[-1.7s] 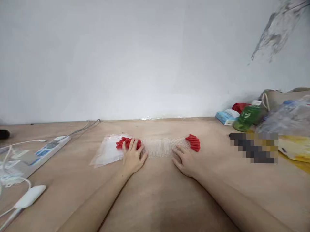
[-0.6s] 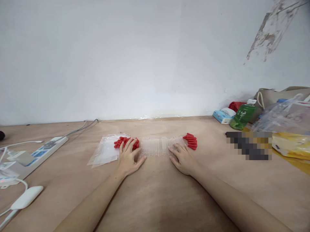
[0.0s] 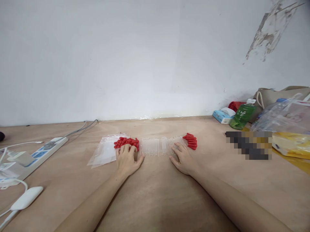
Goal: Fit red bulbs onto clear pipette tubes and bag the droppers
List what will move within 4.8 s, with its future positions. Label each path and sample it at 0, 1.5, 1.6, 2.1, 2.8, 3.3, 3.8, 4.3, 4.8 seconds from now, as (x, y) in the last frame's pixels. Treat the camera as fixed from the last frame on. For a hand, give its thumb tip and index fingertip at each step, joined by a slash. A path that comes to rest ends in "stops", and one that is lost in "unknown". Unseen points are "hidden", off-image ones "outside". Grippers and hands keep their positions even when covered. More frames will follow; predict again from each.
red rubber bulb: hidden hidden hidden (195, 138) (194, 137) (168, 153) (168, 155) (169, 158) (167, 159)
left hand: (143, 154)/(137, 152) (157, 160)/(161, 157) (159, 161)/(163, 156) (155, 156)/(158, 155) (155, 156)/(157, 156) (155, 156)/(157, 155) (156, 158)/(160, 156) (155, 160)/(162, 158) (156, 160)/(162, 159)
right hand: (172, 156)/(171, 148) (165, 159)/(161, 158) (164, 160)/(160, 160) (193, 140)/(195, 140) (194, 140)/(193, 138) (170, 155)/(165, 152) (166, 158)/(164, 156) (167, 159)/(165, 160) (165, 161)/(165, 162)

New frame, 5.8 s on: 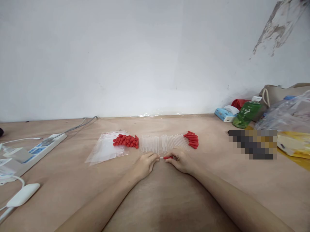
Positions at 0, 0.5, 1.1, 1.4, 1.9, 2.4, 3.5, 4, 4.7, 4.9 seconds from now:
red rubber bulb: (168, 157) (169, 158) (173, 145) (210, 128) (198, 135) hidden hidden hidden (198, 136) (198, 136)
clear pipette tube: (157, 158) (158, 159) (163, 149) (213, 137) (202, 144) hidden hidden hidden (202, 145) (202, 145)
red rubber bulb: hidden hidden hidden hidden hidden (197, 136) hidden (177, 145) (173, 147) (170, 153)
left hand: (158, 159)/(161, 160) (159, 161)/(162, 160) (157, 158)/(159, 149) (155, 155)/(156, 153) (155, 156)/(157, 156) (155, 156)/(156, 155) (157, 150)/(157, 150) (165, 139)/(161, 140) (158, 156)/(158, 155) (155, 156)/(158, 154)
right hand: (167, 160)/(165, 159) (166, 161)/(166, 161) (173, 146)/(172, 142) (207, 122)/(207, 122) (200, 133)/(200, 135) (195, 139)/(196, 137) unknown

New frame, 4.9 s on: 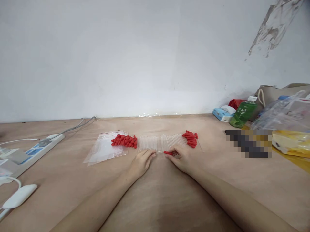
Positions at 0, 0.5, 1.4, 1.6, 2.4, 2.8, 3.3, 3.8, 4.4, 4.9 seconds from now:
red rubber bulb: (168, 153) (168, 154) (166, 158) (166, 158) (206, 130) (198, 134) hidden hidden (197, 135) (197, 135)
clear pipette tube: (158, 152) (157, 154) (157, 159) (157, 159) (207, 143) (202, 142) hidden hidden (202, 143) (202, 143)
red rubber bulb: hidden hidden hidden hidden hidden hidden (193, 135) (192, 134) (174, 146) (174, 147)
left hand: (154, 156)/(156, 154) (155, 158)/(158, 155) (157, 161)/(161, 159) (158, 161)/(162, 159) (158, 159)/(160, 153) (157, 159)/(159, 157) (156, 157)/(155, 158) (157, 144)/(153, 143) (157, 143)/(156, 142) (159, 144)/(157, 142)
right hand: (168, 155)/(168, 153) (167, 156)/(163, 154) (165, 160)/(161, 160) (164, 161)/(160, 160) (201, 130)/(203, 129) (198, 134)/(198, 133) (190, 137)/(192, 136) (191, 136)/(193, 136) (174, 146)/(176, 147) (173, 147)/(175, 150)

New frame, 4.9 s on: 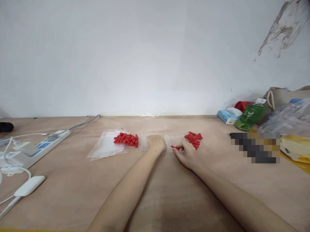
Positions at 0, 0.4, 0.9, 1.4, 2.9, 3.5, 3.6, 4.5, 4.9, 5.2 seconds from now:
red rubber bulb: (175, 147) (175, 148) (170, 149) (170, 150) (169, 156) (204, 125) (204, 129) hidden hidden (199, 136)
clear pipette tube: hidden hidden (160, 148) (160, 151) (159, 156) (207, 137) (208, 141) hidden hidden (204, 145)
red rubber bulb: hidden hidden hidden hidden hidden hidden hidden (191, 134) (188, 129) (180, 146)
left hand: (161, 144)/(159, 142) (162, 143)/(160, 143) (155, 150)/(159, 148) (154, 154)/(161, 150) (157, 157)/(164, 155) (160, 156)/(163, 153) (160, 156)/(162, 155) (159, 156)/(161, 155) (167, 142)/(163, 142) (170, 139)/(164, 138)
right hand: (175, 148)/(177, 150) (175, 148)/(177, 150) (171, 151)/(168, 146) (170, 153)/(166, 151) (167, 158)/(164, 157) (200, 127)/(200, 124) (202, 131)/(202, 129) (190, 133)/(191, 134) (186, 129)/(185, 129) (179, 147)/(176, 144)

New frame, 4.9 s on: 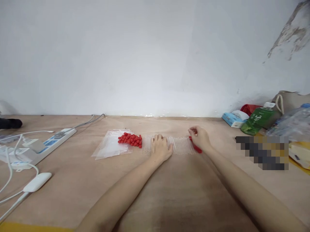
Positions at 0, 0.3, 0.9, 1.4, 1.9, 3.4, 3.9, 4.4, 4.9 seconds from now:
red rubber bulb: (192, 131) (184, 148) (183, 149) (177, 155) (176, 155) (185, 144) (210, 132) (205, 136) (205, 137)
clear pipette tube: hidden hidden (172, 144) (166, 155) (166, 155) (174, 153) (212, 146) stops
left hand: (172, 143)/(167, 143) (174, 140)/(168, 139) (171, 145)/(170, 145) (163, 157)/(166, 157) (163, 157)/(164, 157) (169, 164)/(172, 155) (168, 163)/(169, 165) stops
right hand: (190, 131)/(190, 131) (183, 149)/(181, 145) (182, 150)/(179, 148) (176, 157)/(174, 157) (176, 157)/(173, 156) (182, 145)/(181, 140) (206, 133)/(206, 132) (203, 135)/(202, 137) (190, 136)/(188, 137)

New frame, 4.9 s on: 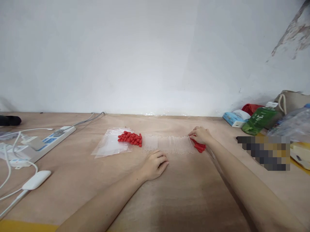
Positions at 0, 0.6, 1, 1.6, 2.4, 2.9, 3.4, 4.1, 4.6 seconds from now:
red rubber bulb: (193, 137) (182, 151) (183, 157) (184, 151) (175, 157) (176, 157) (175, 160) (172, 164) (183, 148)
clear pipette tube: hidden hidden hidden (163, 137) (164, 156) (165, 157) (165, 160) (163, 163) (170, 151)
left hand: (168, 162)/(169, 165) (165, 145)/(163, 144) (173, 138)/(167, 137) (165, 136)/(166, 137) (161, 158)/(167, 157) (160, 159)/(167, 158) (161, 162)/(169, 162) (163, 163)/(166, 163) (163, 162)/(164, 151)
right hand: (190, 135)/(189, 136) (180, 150)/(181, 150) (181, 157)/(181, 157) (183, 152)/(182, 151) (174, 159)/(170, 157) (175, 160)/(171, 158) (175, 162)/(171, 162) (171, 165)/(168, 166) (181, 148)/(180, 145)

